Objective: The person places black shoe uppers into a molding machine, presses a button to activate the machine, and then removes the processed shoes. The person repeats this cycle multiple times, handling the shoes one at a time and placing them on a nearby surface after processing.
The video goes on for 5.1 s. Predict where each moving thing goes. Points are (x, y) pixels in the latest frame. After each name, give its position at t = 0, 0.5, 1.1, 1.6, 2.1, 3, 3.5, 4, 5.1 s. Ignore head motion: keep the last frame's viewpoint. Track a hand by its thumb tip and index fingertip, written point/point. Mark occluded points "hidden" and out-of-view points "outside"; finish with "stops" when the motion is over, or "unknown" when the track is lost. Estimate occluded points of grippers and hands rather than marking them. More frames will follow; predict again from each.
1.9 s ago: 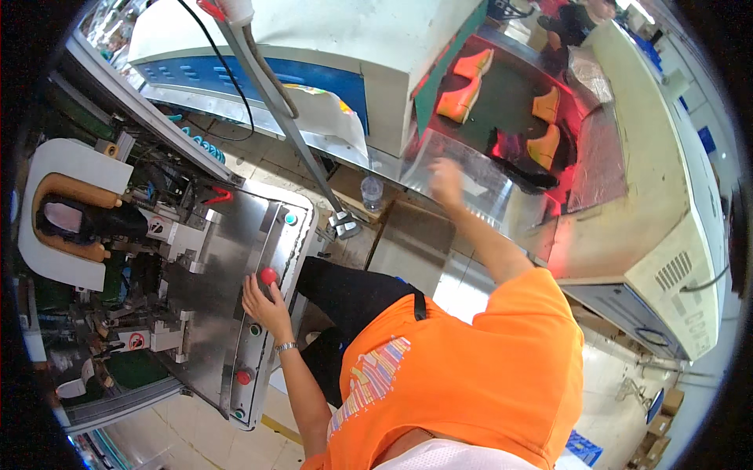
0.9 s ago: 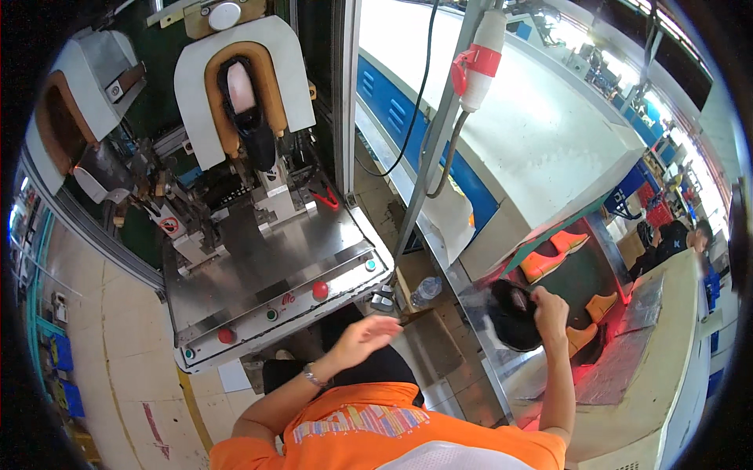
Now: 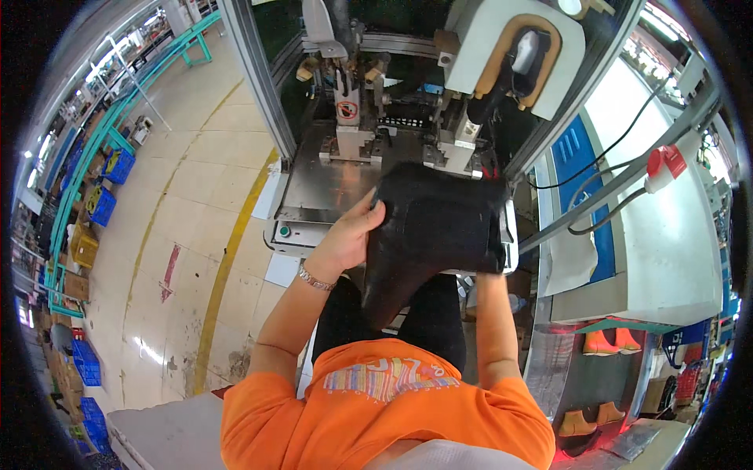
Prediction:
black shoe upper: (431, 235) (309, 291) (314, 41) (341, 32) (323, 41) (314, 40) (323, 27) (324, 26) (329, 31)
left hand: (380, 202)/(399, 183) (283, 286)/(294, 277) (295, 22)/(301, 23) (320, 12)/(328, 8) (303, 44)/(302, 36) (308, 76)/(316, 50) (319, 96)/(328, 64) (321, 94)/(330, 63) (286, 243)/(265, 233)
right hand: (467, 204)/(457, 198) (355, 243)/(344, 240) (375, 26)/(372, 21) (385, 8)/(383, 3) (382, 29)/(384, 27) (364, 100)/(351, 101) (368, 92)/(359, 93) (372, 93)/(364, 93) (487, 226)/(481, 216)

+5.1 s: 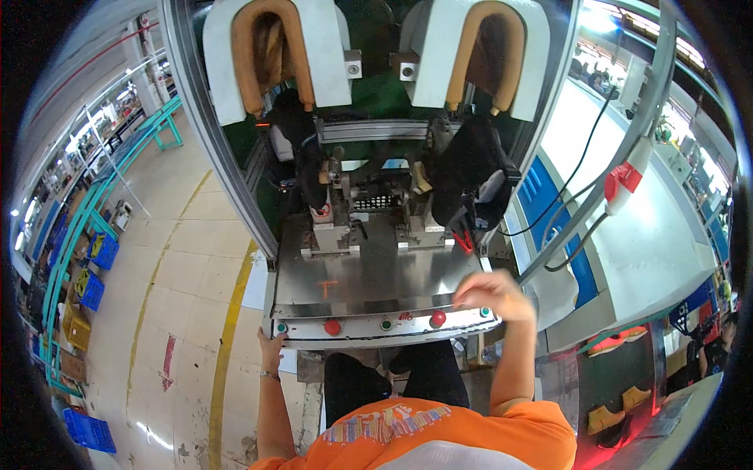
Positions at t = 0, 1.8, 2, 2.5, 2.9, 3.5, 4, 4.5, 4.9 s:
black shoe upper: (473, 174) (536, 392) (627, 375) (641, 353) stops
black shoe upper: (613, 434) (613, 434) (613, 434) (613, 434) (613, 434) (613, 434) (613, 434) (613, 434) (615, 411)
flat beige insert piece: hidden hidden hidden hidden (378, 353) (379, 357) (384, 359) (559, 448) hidden
left hand: (283, 335)/(261, 327) (454, 376)/(459, 383) (425, 354)/(430, 352) (392, 355)/(394, 351) (361, 371)/(363, 366) (363, 370)/(364, 364) (362, 368)/(361, 359) (359, 369)/(359, 361) (366, 373)/(366, 366)
right hand: (463, 302)/(456, 294) (544, 380)/(548, 372) (637, 368)/(637, 374) (549, 374)/(552, 372) (407, 365)/(406, 357) (400, 370)/(395, 365) (414, 359)/(412, 352) (572, 448)/(578, 451) (612, 424)/(608, 424)

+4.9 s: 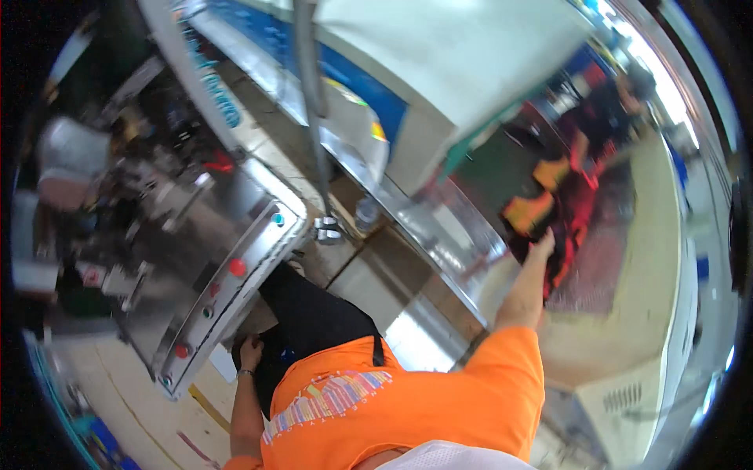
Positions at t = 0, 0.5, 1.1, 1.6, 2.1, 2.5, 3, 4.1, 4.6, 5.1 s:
black shoe upper: (535, 244) (554, 306) (248, 297) (224, 341) (165, 219) (129, 133) (95, 140) (101, 144) (82, 154) (52, 179)
left hand: (262, 344)/(258, 337) (310, 285)/(313, 267) (183, 274)/(210, 246) (192, 331)/(191, 320) (67, 262)/(67, 235) (54, 152)/(52, 152) (99, 245)/(80, 215) (140, 248)/(118, 200) (153, 233)/(113, 196) (169, 237)/(156, 215)
right hand: (548, 225)/(543, 224) (564, 246)/(558, 227) (282, 241)/(254, 231) (204, 314)/(201, 302) (107, 162)/(114, 158) (113, 87)/(110, 91) (162, 173)/(149, 185) (164, 165)/(158, 173) (158, 167)/(149, 175) (291, 198)/(303, 172)

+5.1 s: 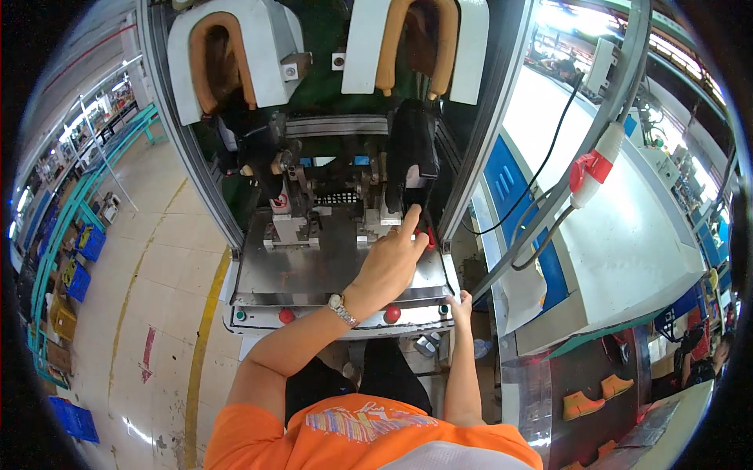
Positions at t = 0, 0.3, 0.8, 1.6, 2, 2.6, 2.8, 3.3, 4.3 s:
black shoe upper: (249, 143) (249, 143) (249, 143) (249, 143) (249, 143) (213, 168) (227, 216) (378, 342) (582, 350)
black shoe upper: (413, 153) (406, 155) (398, 133) (403, 143) stops
left hand: (411, 260)/(419, 241) (406, 256)/(411, 242) (399, 206)/(402, 193) (317, 237)/(314, 219) (271, 272)/(263, 257) (273, 310)/(267, 299) (219, 296)/(216, 280) (371, 336)/(370, 322) (386, 363)/(391, 357)
right hand: (446, 300)/(464, 290) (441, 307)/(459, 287) (454, 299)/(465, 294) (459, 292)/(466, 289) (435, 259)/(441, 253) (209, 106)/(203, 100) (237, 127)/(233, 119) (396, 357)/(416, 309) (571, 361)/(571, 361)

